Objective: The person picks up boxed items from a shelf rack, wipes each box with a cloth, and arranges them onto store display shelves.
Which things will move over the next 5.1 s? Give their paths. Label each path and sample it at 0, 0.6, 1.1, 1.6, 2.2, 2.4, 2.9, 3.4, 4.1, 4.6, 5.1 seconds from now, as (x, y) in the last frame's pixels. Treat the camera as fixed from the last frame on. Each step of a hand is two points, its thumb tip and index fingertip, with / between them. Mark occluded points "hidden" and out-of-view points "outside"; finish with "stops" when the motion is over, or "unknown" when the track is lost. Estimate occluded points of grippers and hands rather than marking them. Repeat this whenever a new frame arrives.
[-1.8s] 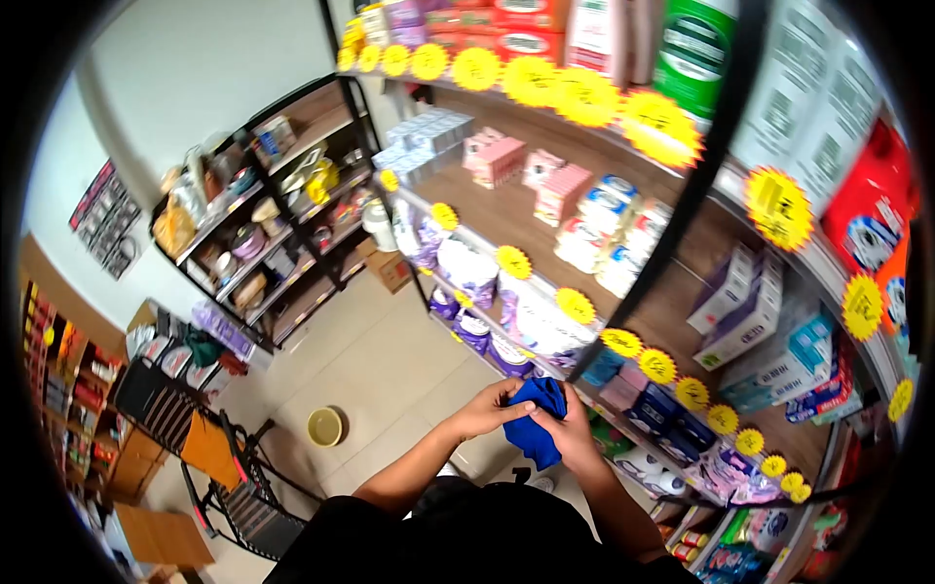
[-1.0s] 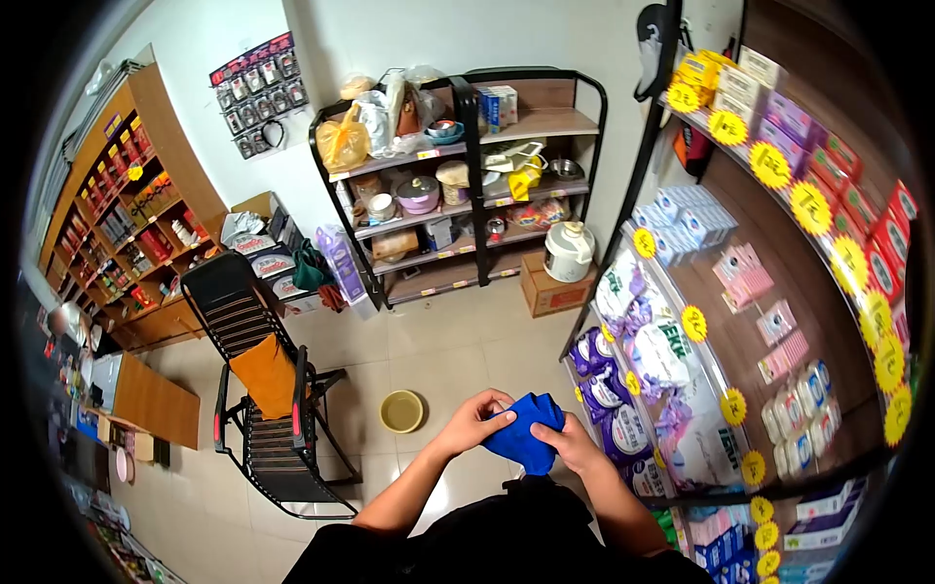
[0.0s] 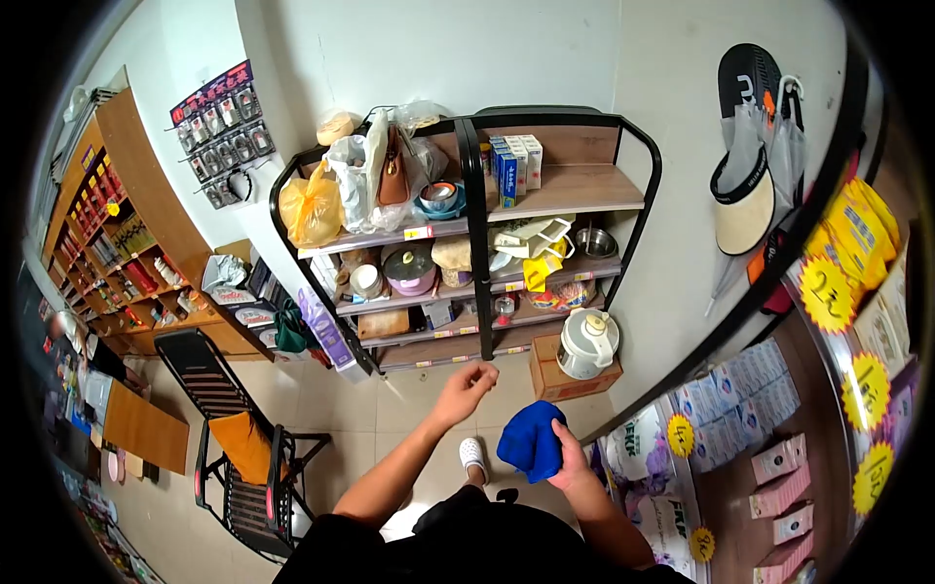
blue cloth: (530, 441) (513, 317) (538, 250) (537, 236) (541, 226) (550, 219) (566, 183) (519, 168) (479, 193) (469, 204) (550, 236)
white and purple toothpaste box: (533, 165) (533, 165) (533, 165) (533, 165) (531, 160) (538, 142) (525, 175) (503, 195) (468, 229) (488, 255) (512, 288)
left hand: (495, 375)/(496, 376) (503, 182)/(497, 180) (521, 152)/(512, 141) (517, 157)/(506, 148) (529, 147)/(520, 137) (537, 129)/(527, 118) (537, 154)/(520, 140) (522, 191)/(512, 166) (466, 214)/(454, 189) (469, 233)/(463, 197) (507, 228)/(527, 232)
right hand: (554, 421)/(532, 417) (533, 300)/(517, 302) (552, 236)/(536, 240) (548, 222)/(532, 228) (554, 212)/(540, 217) (566, 206)/(549, 209) (567, 184)/(571, 175) (527, 177)/(520, 162) (483, 202)/(480, 187) (471, 217)/(466, 197) (553, 243)/(553, 224)

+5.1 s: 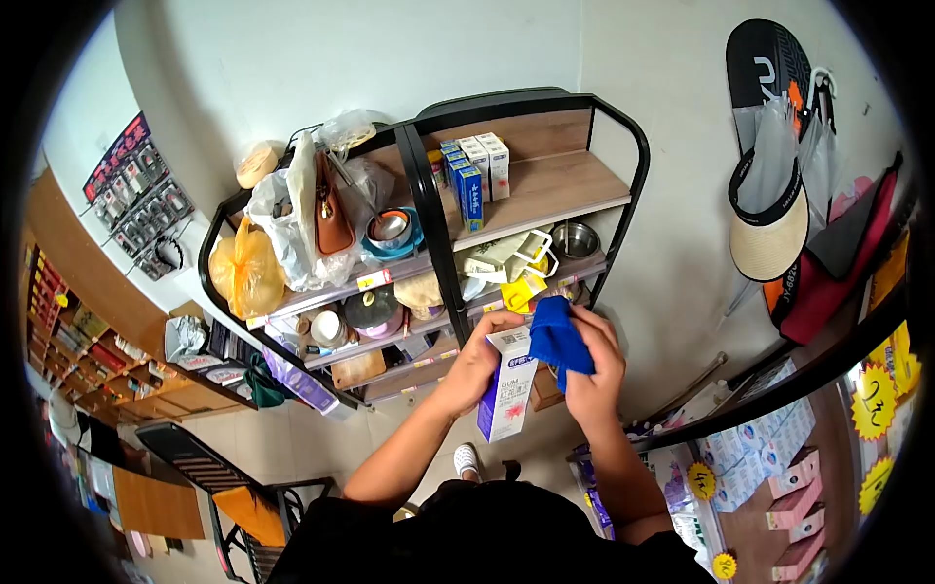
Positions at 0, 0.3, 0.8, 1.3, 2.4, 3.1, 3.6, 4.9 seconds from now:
blue cloth: (558, 339) (531, 401) (525, 503) (462, 526) outside outside outside hidden
white and purple toothpaste box: (507, 384) (530, 442) (491, 446) (482, 527) outside outside outside outside
left hand: (495, 340)/(520, 323) (494, 352)/(536, 351) (436, 392)/(479, 390) (417, 467)/(468, 459) outside outside outside unknown
right hand: (562, 347)/(560, 322) (546, 425)/(533, 398) (530, 515)/(522, 507) (487, 539)/(460, 533) outside outside unknown

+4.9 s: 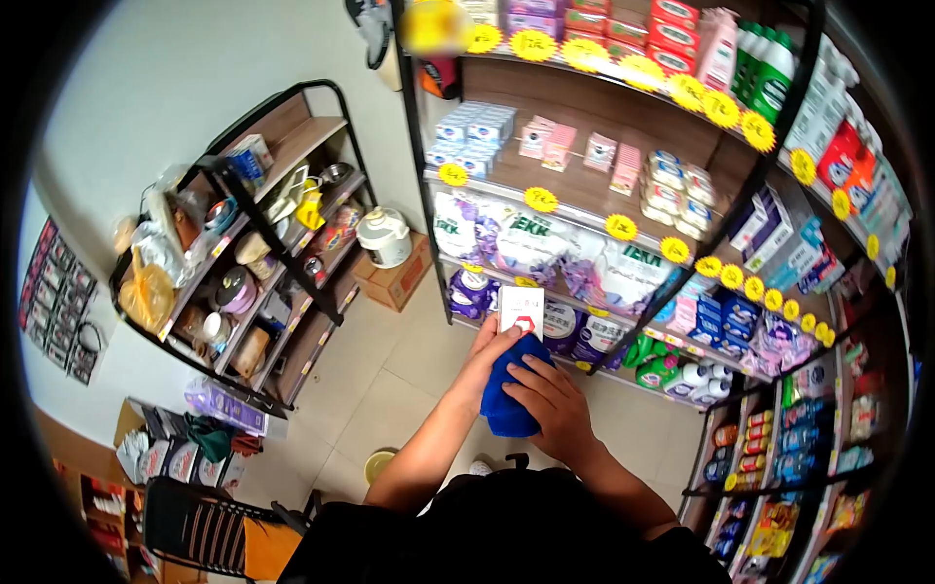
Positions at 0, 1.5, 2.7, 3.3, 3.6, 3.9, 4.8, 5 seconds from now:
blue cloth: (514, 387) (784, 420) (798, 322) (798, 328) (789, 325) (782, 319) (772, 319) (772, 318)
white and purple toothpaste box: (522, 328) (772, 376) (779, 283) (755, 236) (741, 231) (744, 236) stops
left hand: (502, 323)/(522, 313) (780, 368)/(782, 381) (789, 270)/(793, 277) (766, 241)/(759, 226) (749, 235)/(744, 222) (749, 240)/(746, 224) stops
right hand: (519, 411)/(509, 389) (773, 439)/(787, 418) (796, 330)/(800, 323) (795, 336)/(800, 324) (784, 333)/(791, 319) (776, 328)/(785, 313) (767, 330)/(777, 313) (767, 329)/(777, 312)

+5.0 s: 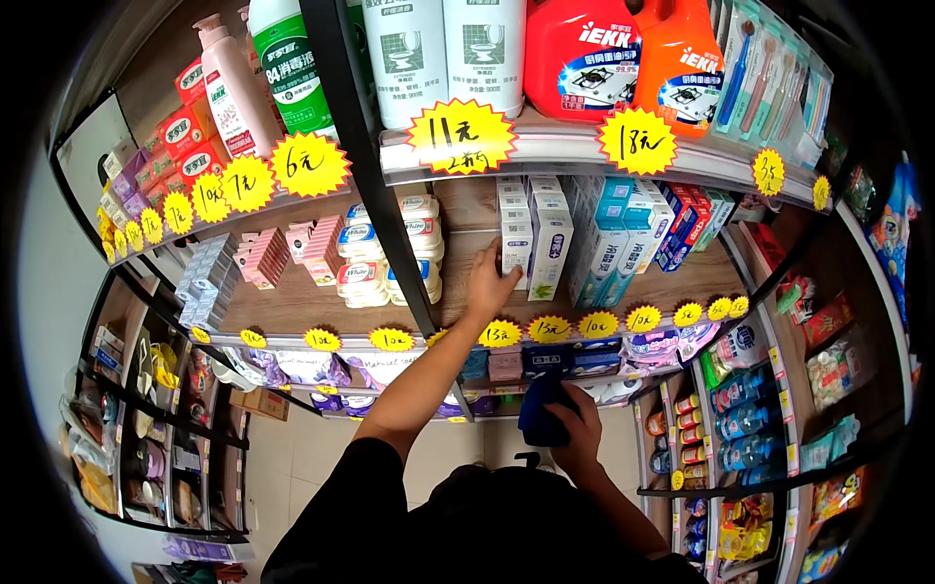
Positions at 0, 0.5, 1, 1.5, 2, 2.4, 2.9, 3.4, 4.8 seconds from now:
blue cloth: (545, 410) (529, 425) (481, 478) (363, 555) (251, 556) (208, 506) (160, 433) (137, 407) (122, 347)
left hand: (517, 268)/(497, 238) (490, 371)/(494, 377) (463, 472)/(461, 470) (343, 547)/(343, 548) (242, 562)/(250, 559) (203, 516)/(210, 514) (152, 442)/(157, 443) (116, 402)/(119, 403) (104, 335)/(99, 331)
right hand: (542, 427)/(548, 404) (536, 419)/(539, 404) (484, 468)/(474, 464) (360, 551)/(352, 537) (237, 550)/(238, 544) (192, 489)/(201, 503) (153, 420)/(160, 432) (132, 391)/(136, 402) (120, 336)/(121, 345)

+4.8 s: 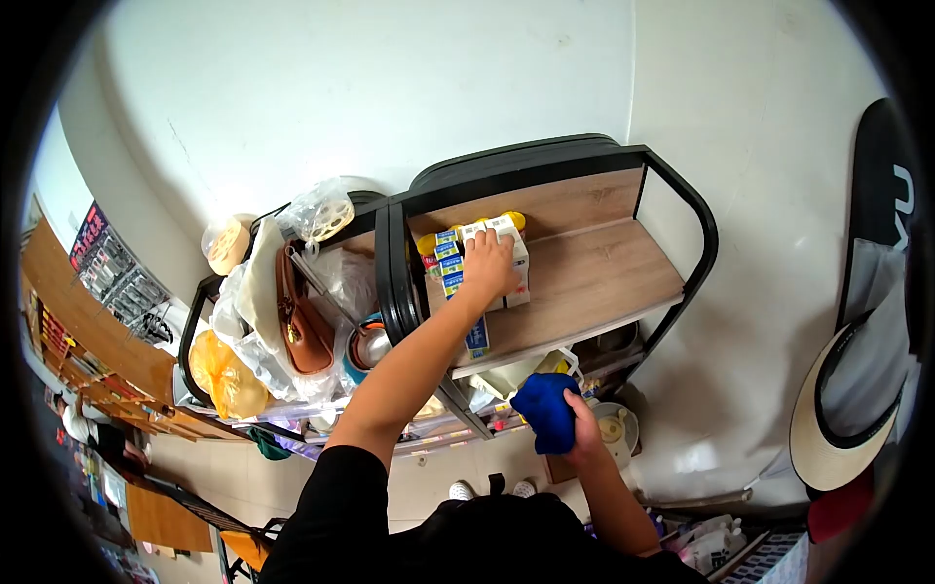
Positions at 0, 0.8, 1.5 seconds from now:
blue cloth: (548, 410) (572, 396) (595, 441)
white and purple toothpaste box: (519, 273) (537, 259) (538, 422)
left hand: (513, 275)/(505, 247) (536, 270)/(525, 240) (525, 450)/(525, 410)
right hand: (568, 388)/(543, 383) (597, 377)/(569, 370) (576, 446)/(599, 424)

